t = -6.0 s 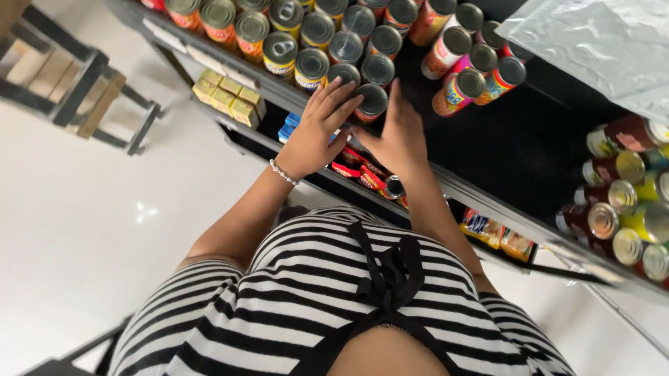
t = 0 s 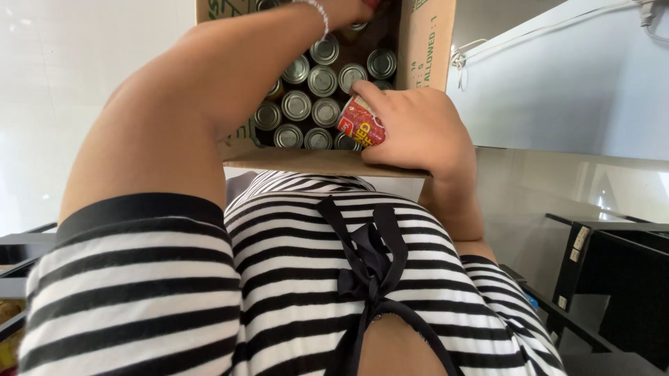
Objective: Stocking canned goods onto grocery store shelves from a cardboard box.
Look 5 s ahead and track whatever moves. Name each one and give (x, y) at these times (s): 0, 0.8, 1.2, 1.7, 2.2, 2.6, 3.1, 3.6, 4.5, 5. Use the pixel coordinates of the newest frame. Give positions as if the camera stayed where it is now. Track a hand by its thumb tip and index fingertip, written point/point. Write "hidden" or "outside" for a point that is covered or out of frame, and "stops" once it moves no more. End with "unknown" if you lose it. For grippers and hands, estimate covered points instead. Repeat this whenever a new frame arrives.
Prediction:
red corned beef can with yellow lettering: (362, 123) (357, 120) (358, 122) (382, 111) (361, 294) outside outside outside outside outside
yellow and pink can: hidden outside outside outside (171, 125) (245, 308) outside outside outside outside
yellow and pink can: hidden hidden hidden (367, 26) (231, 221) (232, 363) outside outside outside outside
left hand: (372, 16)/(367, 16) (358, 39)/outside (353, 38)/outside (358, 16)/outside (174, 197)/(231, 131) (217, 338)/(272, 321) outside outside outside outside
right hand: (371, 154)/(362, 91) (367, 150)/(352, 85) (369, 153)/(353, 87) (372, 154)/(376, 60) (345, 316)/(399, 244) outside outside outside outside outside

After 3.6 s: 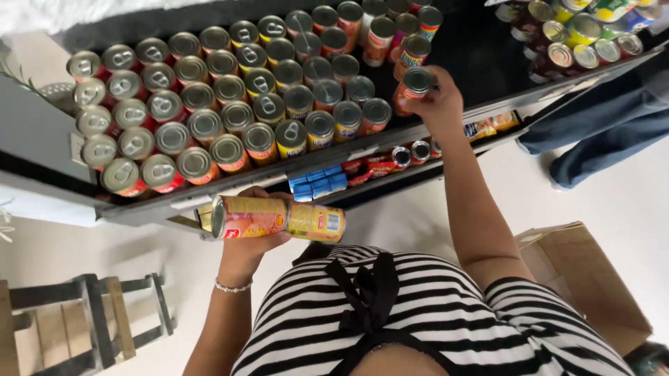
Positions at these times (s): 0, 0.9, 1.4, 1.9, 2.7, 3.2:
yellow and pink can: (251, 217) (381, 117) (380, 87) (384, 56) hidden hidden
yellow and pink can: (316, 221) (433, 119) (458, 61) (451, 61) (429, 46) (379, 65)
left hand: (288, 237)/(267, 197) (418, 135)/(389, 100) (402, 97)/(379, 69) (399, 51)/(383, 52) (435, 51)/(422, 34) (386, 80)/(388, 47)
right hand: (402, 104)/(420, 71) (432, 143)/(419, 100) (479, 58)/(440, 56) (471, 56)/(435, 53) (434, 79)/(423, 51) (402, 117)/(403, 77)

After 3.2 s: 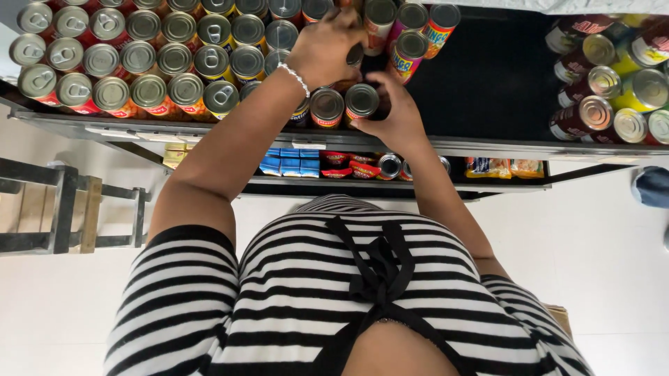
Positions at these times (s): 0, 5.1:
red corned beef can with yellow lettering: (362, 103) (349, 89)
left hand: (355, 78)/(365, 40) (333, 27)/(340, 10)
right hand: (354, 125)/(368, 80) (377, 103)/(380, 90)

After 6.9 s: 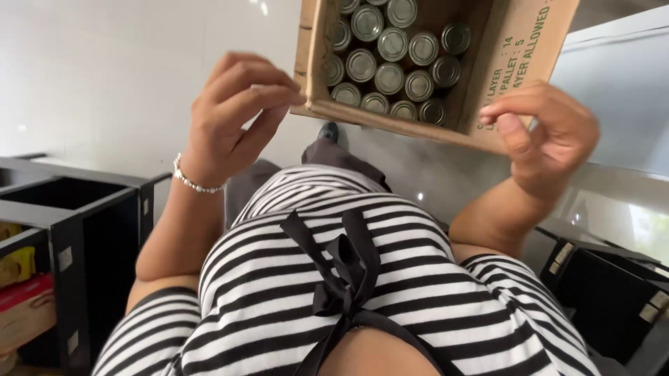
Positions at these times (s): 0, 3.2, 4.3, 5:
orange can with blue logo: hidden (594, 23) outside outside
left hand: (288, 100)/(296, 98) outside outside outside
right hand: (506, 114)/(497, 114) (584, 61)/outside outside outside

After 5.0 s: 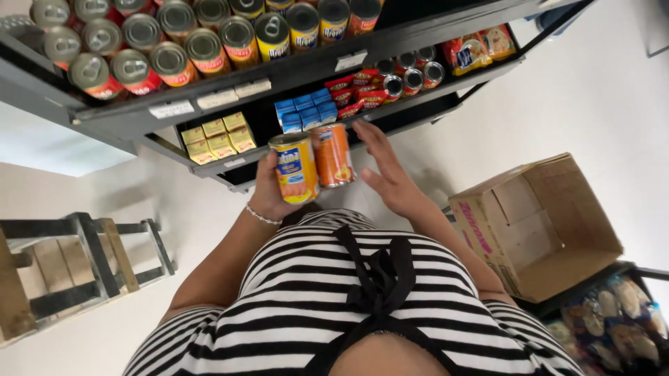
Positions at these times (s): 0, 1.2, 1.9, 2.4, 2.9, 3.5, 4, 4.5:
yellow meat loaf can with blue logo: (295, 167) (307, 107) (299, 113) (304, 107) (325, 87) (366, 36) (349, 21) (348, 33)
orange can with blue logo: (333, 155) (326, 78) (319, 84) (325, 79) (348, 62) (387, 6) outside outside
red can with dark lid: (365, 15) (365, 15) (366, 13) (364, 22) outside outside stops
left hand: (269, 150)/(311, 141) (286, 107)/(301, 88) (276, 110)/(293, 87) (282, 103)/(297, 82) (309, 82)/(322, 64) (362, 32)/(369, 11) (347, 17)/outside (365, 49)/(342, 9)
right hand: (358, 174)/(359, 126) outside (357, 22)/outside outside outside outside outside (361, 7)/outside

